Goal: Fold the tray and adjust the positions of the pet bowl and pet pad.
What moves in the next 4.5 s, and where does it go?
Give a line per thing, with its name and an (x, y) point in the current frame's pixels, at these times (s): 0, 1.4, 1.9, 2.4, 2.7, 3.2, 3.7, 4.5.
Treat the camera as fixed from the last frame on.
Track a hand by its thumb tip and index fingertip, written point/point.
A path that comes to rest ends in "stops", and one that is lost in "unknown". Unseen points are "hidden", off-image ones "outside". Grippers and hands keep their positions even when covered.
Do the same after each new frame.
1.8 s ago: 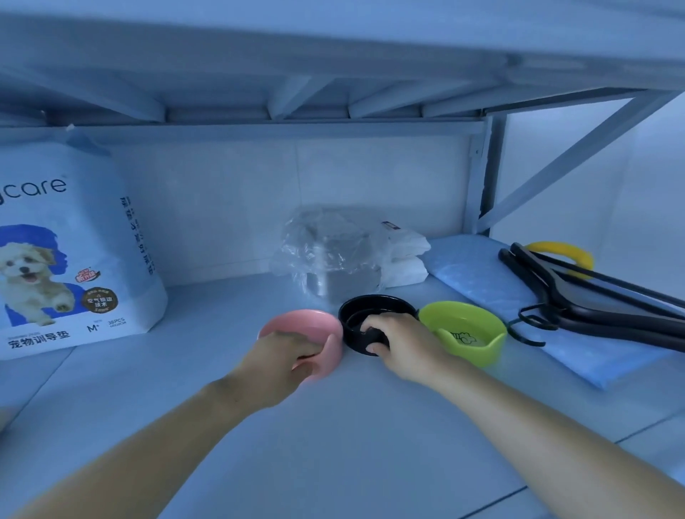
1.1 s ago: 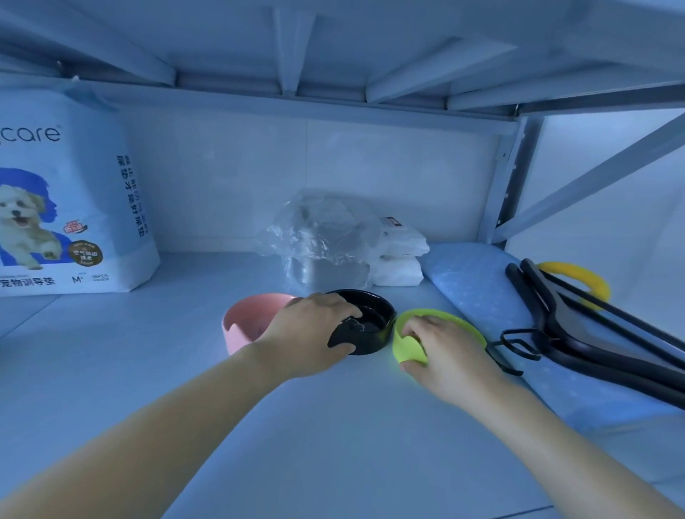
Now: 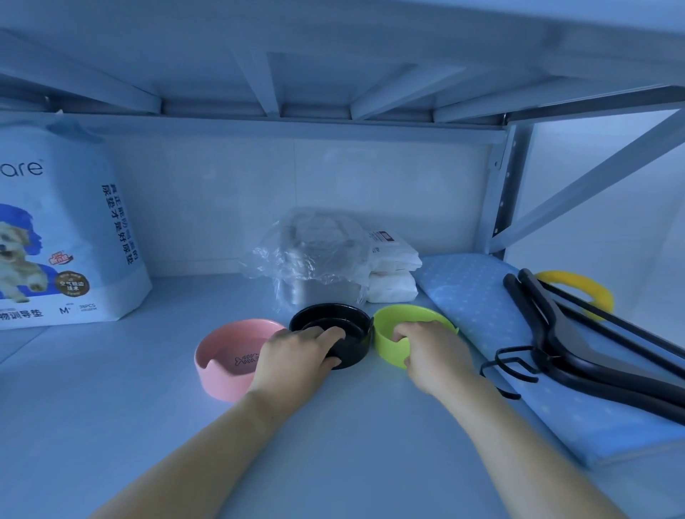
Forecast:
pink pet bowl: (240, 358) (241, 359) (260, 317) (384, 302) (409, 292) (408, 306) (411, 309) (402, 309)
black pet bowl: (332, 334) (308, 355) (308, 355) (308, 355) (335, 340) (326, 338) stops
left hand: (327, 386)/(329, 356) (218, 387)/(223, 366) (240, 352)/(242, 325) (358, 323)/(370, 287) (344, 345)/(350, 325) (325, 353)/(329, 343) (327, 350)/(330, 335) (316, 354)/(319, 346)
right hand: (419, 351)/(393, 329) (254, 391)/(246, 366) (286, 341)/(274, 324) (408, 329)/(399, 309) (430, 313)/(421, 295) (427, 326)/(418, 310) (431, 331)/(422, 317) (378, 328)/(364, 302)

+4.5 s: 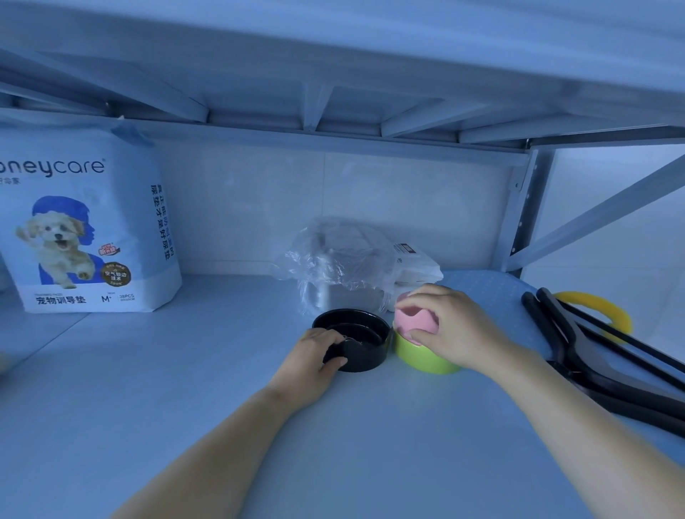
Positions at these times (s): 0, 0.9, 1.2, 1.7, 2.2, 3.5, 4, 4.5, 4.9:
pink pet bowl: (422, 319) (436, 318) stops
honeycare pet pad package: (80, 219) (80, 219) (80, 219) (80, 219) (80, 219) (9, 210) (162, 222) (168, 222) (204, 221)
left hand: (342, 355)/(345, 348) (349, 350)/(353, 334) (278, 320)/(281, 307) (85, 309)/(98, 298) outside/(11, 273) (41, 294)/(51, 240) (133, 302)/(143, 242) (154, 323)/(156, 284) (173, 313)/(179, 281)
right hand: (405, 334)/(392, 308) (361, 358)/(356, 339) (325, 330)/(320, 310) (150, 313)/(155, 292) (85, 291)/(103, 266) (123, 267)/(180, 235) (216, 285)/(266, 244) (207, 313)/(222, 277) (230, 309)/(244, 275)

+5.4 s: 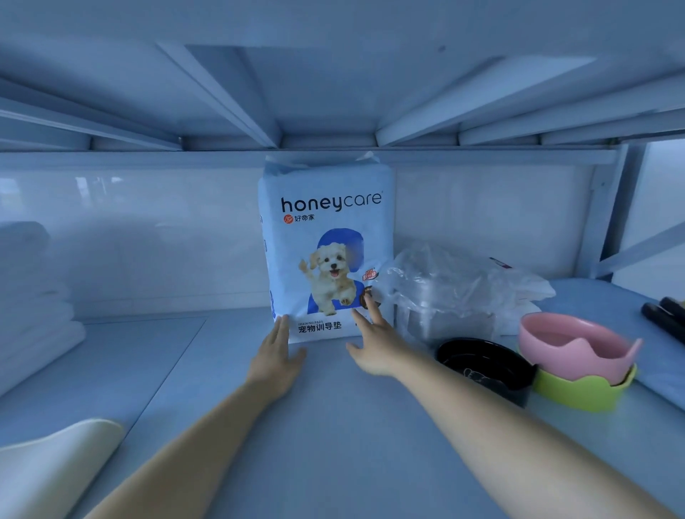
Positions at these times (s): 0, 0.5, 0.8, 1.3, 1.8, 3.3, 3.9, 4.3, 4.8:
folded cream silicone tray mat: (53, 469) (53, 469) (53, 469) (53, 469) (53, 469) outside outside (320, 452) (337, 450)
left hand: (302, 345)/(286, 312) (315, 342)/(305, 314) (317, 342)/(307, 312) (297, 366)/(288, 342) (132, 450)/(128, 420) (39, 468)/(57, 425) (191, 386)/(202, 360) (302, 373)/(304, 320) (316, 383)/(319, 359)
right hand: (347, 343)/(353, 307) (346, 350)/(347, 326) (342, 345)/(348, 323) (319, 357)/(320, 333) (177, 428)/(175, 400) (46, 489)/(76, 400) (261, 396)/(258, 349) (391, 347)/(378, 321) (370, 366)/(376, 353)

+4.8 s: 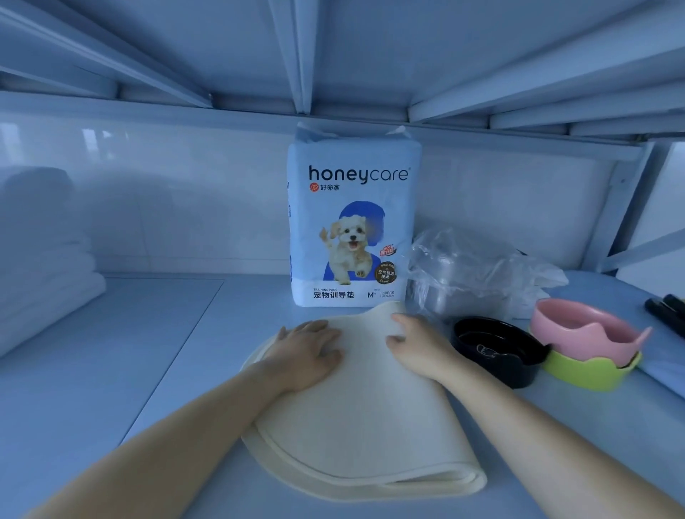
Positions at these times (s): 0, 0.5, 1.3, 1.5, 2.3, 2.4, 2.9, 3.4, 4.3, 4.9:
folded cream silicone tray mat: (362, 407) (361, 406) (369, 378) (368, 382) (370, 381) (375, 379) (380, 378) (375, 377) (399, 359) (399, 359)
left hand: (339, 347)/(340, 326) (341, 393)/(342, 355) (357, 361)/(355, 330) (347, 369)/(352, 343) (341, 402)/(344, 364) (347, 401)/(349, 363) (355, 396)/(356, 360) (357, 395)/(355, 357) (158, 390)/(171, 352) outside
right hand: (391, 335)/(395, 325) (392, 350)/(395, 325) (411, 330)/(403, 307) (408, 335)/(405, 315) (414, 354)/(407, 325) (423, 349)/(414, 320) (426, 353)/(429, 333) (413, 358)/(413, 350) (217, 350)/(208, 330) outside

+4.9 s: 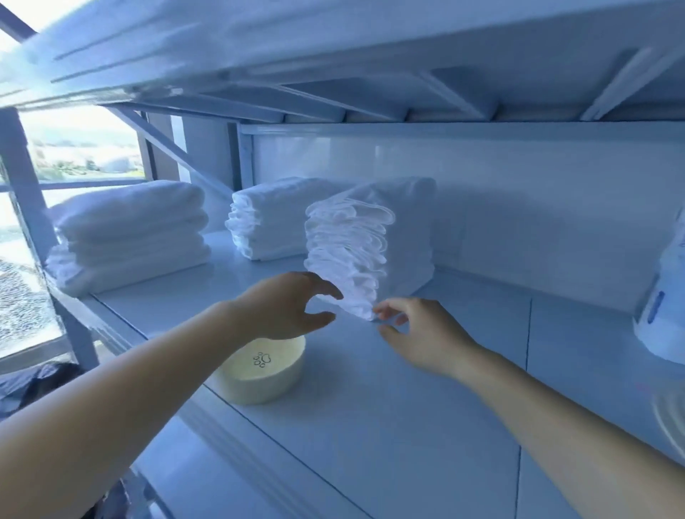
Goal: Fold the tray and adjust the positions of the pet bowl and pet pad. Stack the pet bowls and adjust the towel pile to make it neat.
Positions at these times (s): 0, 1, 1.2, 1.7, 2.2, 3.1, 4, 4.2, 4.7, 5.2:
cream paw-print pet bowl: (258, 364) (394, 368) (456, 380) (467, 375) (478, 373) outside outside outside outside outside
left hand: (334, 314)/(344, 294) (386, 317)/(411, 323) (448, 332)/(461, 343) (443, 363)/(457, 350) (459, 389)/(458, 368) outside unknown
right hand: (378, 322)/(371, 306) (436, 347)/(439, 340) (496, 355)/(503, 347) (508, 370)/(506, 362) (470, 396)/(476, 380) outside unknown

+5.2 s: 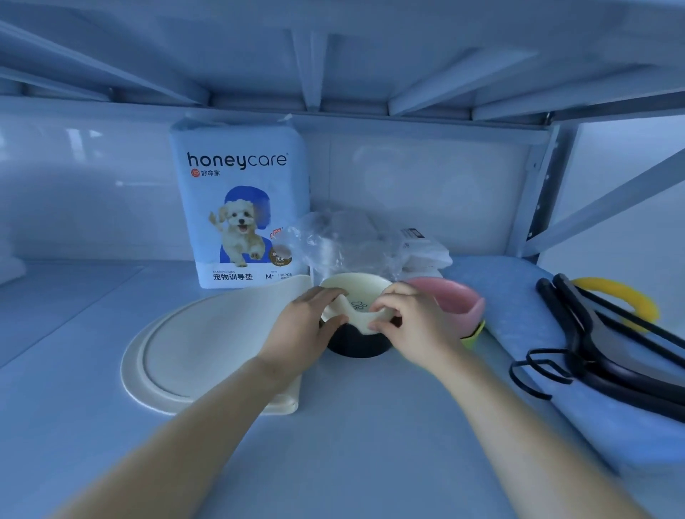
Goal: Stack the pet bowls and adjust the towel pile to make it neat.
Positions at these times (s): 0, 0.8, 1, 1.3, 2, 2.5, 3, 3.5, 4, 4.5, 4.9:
left hand: (344, 317)/(347, 292) (334, 326)/(329, 296) (287, 345)/(282, 316) (136, 394)/(143, 370) outside unknown
right hand: (367, 325)/(369, 314) (357, 325)/(356, 300) (324, 354)/(320, 327) (237, 378)/(232, 355) outside outside outside outside outside outside outside

